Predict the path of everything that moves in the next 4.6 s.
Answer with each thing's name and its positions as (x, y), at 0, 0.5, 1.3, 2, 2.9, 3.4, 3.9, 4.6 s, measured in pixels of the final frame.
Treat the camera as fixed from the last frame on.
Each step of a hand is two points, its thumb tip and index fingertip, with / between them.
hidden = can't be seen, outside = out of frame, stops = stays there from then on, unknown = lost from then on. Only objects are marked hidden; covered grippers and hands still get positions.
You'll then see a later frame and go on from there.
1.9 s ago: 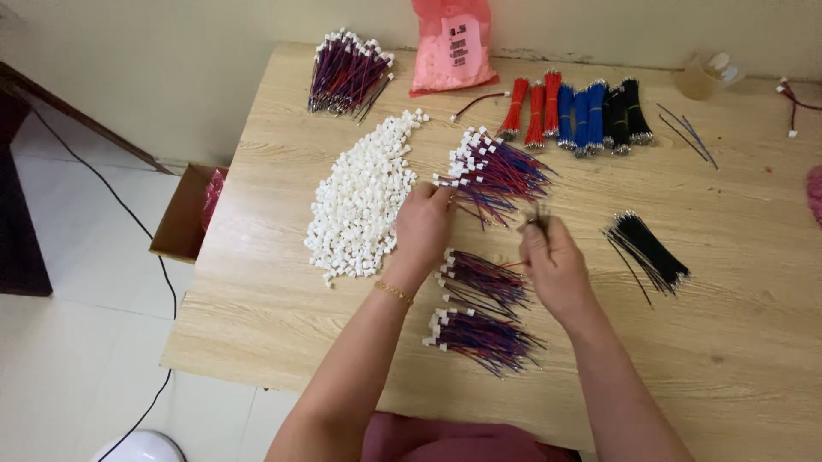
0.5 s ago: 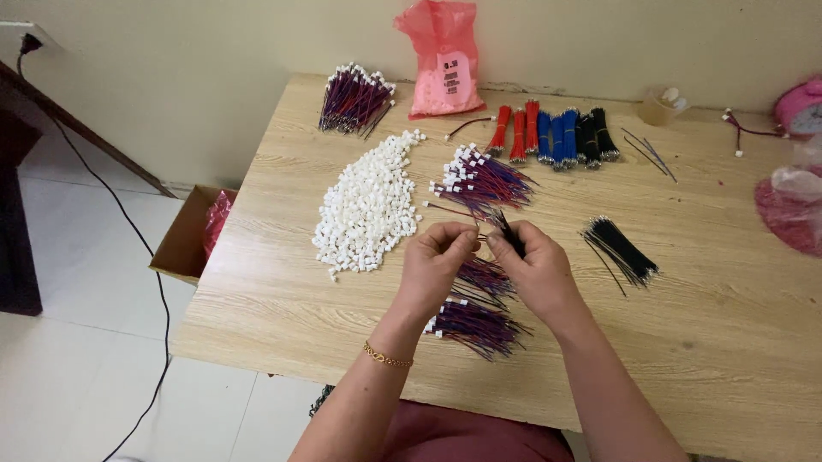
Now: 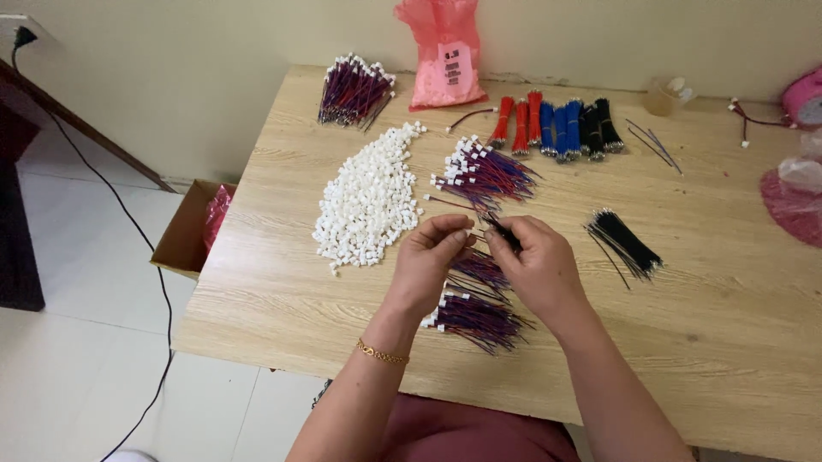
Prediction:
bunch of black wires: (502, 231) (499, 235) (488, 233) (489, 231) (586, 215) (525, 202) (492, 227) (504, 228)
white connector with red and blue wires: (451, 203) (451, 203) (451, 203) (451, 203) (455, 203) (468, 212) (480, 229) (481, 232)
left hand: (464, 234)/(465, 218) (463, 237)/(461, 223) (464, 240)/(465, 231) (464, 240)/(463, 230) (433, 202)/(437, 203) (462, 212)/(467, 204) (470, 223)/(475, 222) (465, 234)/(470, 222)
right hand: (491, 234)/(491, 231) (485, 234)/(489, 235) (479, 233)/(479, 236) (479, 233)/(482, 234) (576, 209)/(566, 210) (522, 206)/(511, 212) (490, 232)/(485, 232) (493, 232)/(496, 231)

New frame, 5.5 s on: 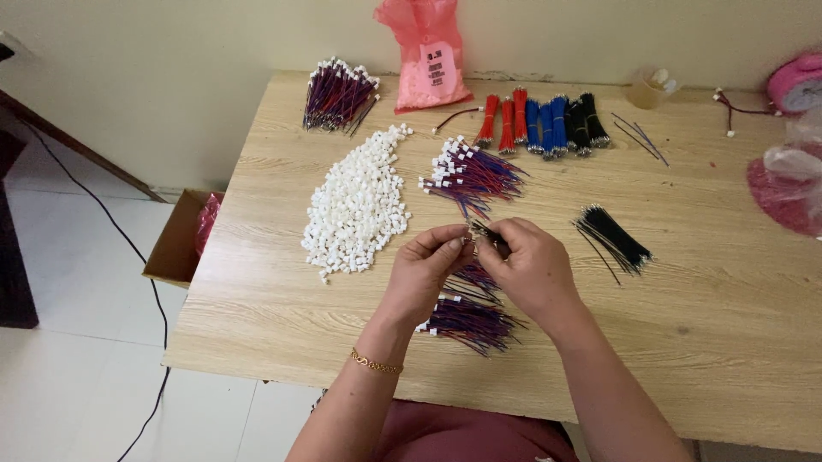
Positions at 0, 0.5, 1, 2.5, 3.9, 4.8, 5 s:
bunch of black wires: (491, 236) (493, 239) (519, 210) (490, 232) stops
right hand: (479, 236)/(485, 234) (477, 243)/(480, 241) (507, 226)/(500, 230) (477, 235)/(474, 235) stops

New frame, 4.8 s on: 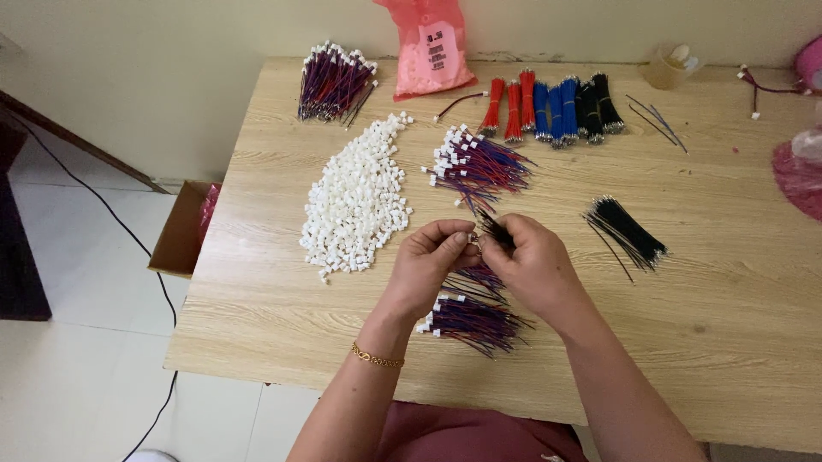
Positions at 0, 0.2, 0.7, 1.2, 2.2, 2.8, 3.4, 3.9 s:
bunch of black wires: (496, 231) (494, 233) (539, 201) (515, 206) (510, 232) (503, 242) stops
white connector with red and blue wires: hidden hidden hidden (471, 205) (490, 236) (481, 243) stops
left hand: (463, 235)/(472, 229) (468, 236)/(475, 230) (451, 235)/(453, 228) (457, 200)/(461, 195) (476, 233)/(478, 227) (467, 237)/(468, 224) (468, 240)/(468, 227) (475, 246)/(475, 235)
right hand: (481, 234)/(490, 235) (476, 240)/(484, 236) (526, 205)/(514, 218) (513, 214)/(506, 222) (494, 241)/(493, 239) (486, 244)/(495, 241) stops

